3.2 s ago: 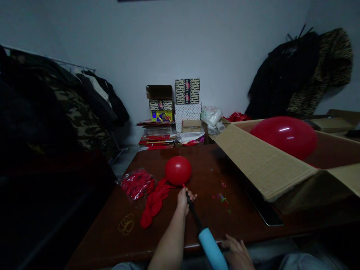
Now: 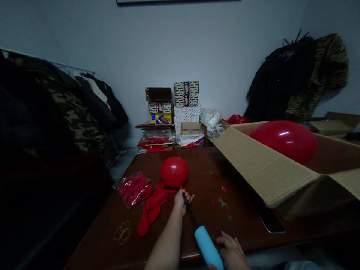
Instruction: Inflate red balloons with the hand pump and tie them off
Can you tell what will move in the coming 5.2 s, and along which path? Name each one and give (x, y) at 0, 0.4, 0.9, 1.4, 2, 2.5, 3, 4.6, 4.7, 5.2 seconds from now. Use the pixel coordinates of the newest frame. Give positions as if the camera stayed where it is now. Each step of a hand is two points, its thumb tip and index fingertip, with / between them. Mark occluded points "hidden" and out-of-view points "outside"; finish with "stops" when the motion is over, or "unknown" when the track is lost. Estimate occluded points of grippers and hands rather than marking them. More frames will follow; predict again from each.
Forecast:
blue and black hand pump: (205, 241) (195, 225) (200, 232) (214, 244) (198, 224) (212, 249) (209, 245) (211, 246) (209, 243) (198, 225)
right hand: (214, 263)/(216, 259) (196, 231)/(200, 225) (204, 250)/(208, 241) (226, 268)/(227, 265) (199, 229)/(204, 225) (229, 268)/(227, 266) unknown

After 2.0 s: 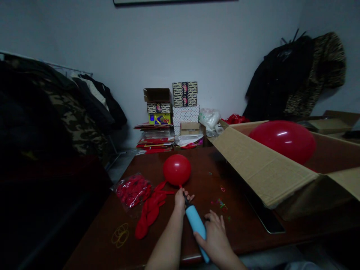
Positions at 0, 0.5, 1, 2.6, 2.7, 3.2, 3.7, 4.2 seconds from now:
blue and black hand pump: (197, 225) (211, 251) (209, 247) (210, 248) (208, 245) (198, 226) (216, 258) (211, 248)
right hand: (198, 231)/(203, 226) outside/(226, 268) unknown

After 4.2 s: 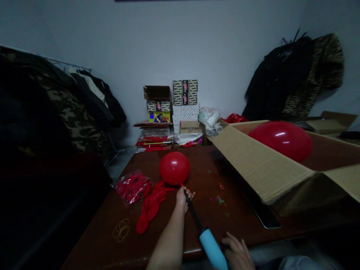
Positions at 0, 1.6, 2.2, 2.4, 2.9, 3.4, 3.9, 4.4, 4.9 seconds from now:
blue and black hand pump: (210, 243) (209, 242) (196, 222) (196, 222) (202, 230) (214, 241) (199, 221) (200, 224) (215, 237)
left hand: (184, 186)/(185, 189) (185, 187)/(185, 190) (184, 186)/(184, 188) (183, 187)/(182, 188) (183, 182)/(184, 185) (184, 184)/(183, 186) (185, 184)/(185, 187) (184, 179)/(185, 183) (183, 180)/(183, 182)

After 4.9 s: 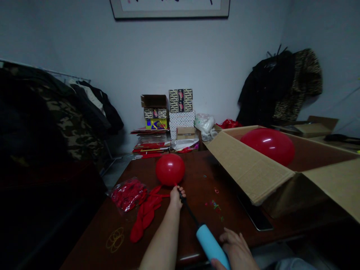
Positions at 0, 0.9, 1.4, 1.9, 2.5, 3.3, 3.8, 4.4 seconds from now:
blue and black hand pump: (208, 241) (194, 224) (194, 225) (208, 244) (193, 227) (211, 255) (202, 242) (193, 232)
left hand: (178, 186)/(178, 188) (179, 191)/(179, 190) (178, 187)/(179, 190) (177, 187)/(177, 191) (179, 192)/(180, 194) stops
right hand: (214, 262)/(218, 254) (195, 222)/(199, 219) (196, 227)/(200, 223) (214, 264)/(219, 260) (194, 226)/(199, 222) unknown

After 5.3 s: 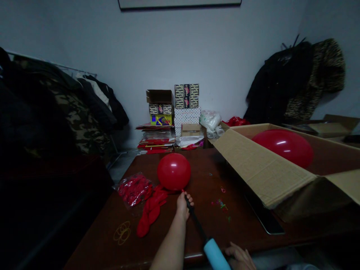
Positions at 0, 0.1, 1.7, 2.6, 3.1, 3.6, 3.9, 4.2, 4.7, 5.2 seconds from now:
small red balloon: (174, 172) (175, 171) (175, 172) (182, 169) (178, 169) (176, 170) (177, 169) (176, 169) (178, 169) (175, 170)
blue and black hand pump: (213, 250) (210, 243) (210, 247) (201, 228) (214, 246) (215, 248) (201, 226) (200, 225) (213, 250) (209, 245)

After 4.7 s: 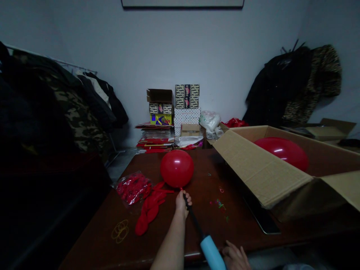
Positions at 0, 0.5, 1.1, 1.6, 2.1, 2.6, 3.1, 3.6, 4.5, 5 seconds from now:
small red balloon: (177, 169) (174, 169) (173, 169) (178, 168) (168, 171) (175, 168) (173, 169) (172, 169) (173, 169) (175, 168)
blue and black hand pump: (210, 248) (206, 243) (198, 224) (214, 253) (209, 244) (198, 224) (212, 249) (211, 250) (200, 232) (214, 255)
right hand: (222, 264)/(219, 261) (213, 259)/(214, 254) (197, 224)/(202, 219) unknown

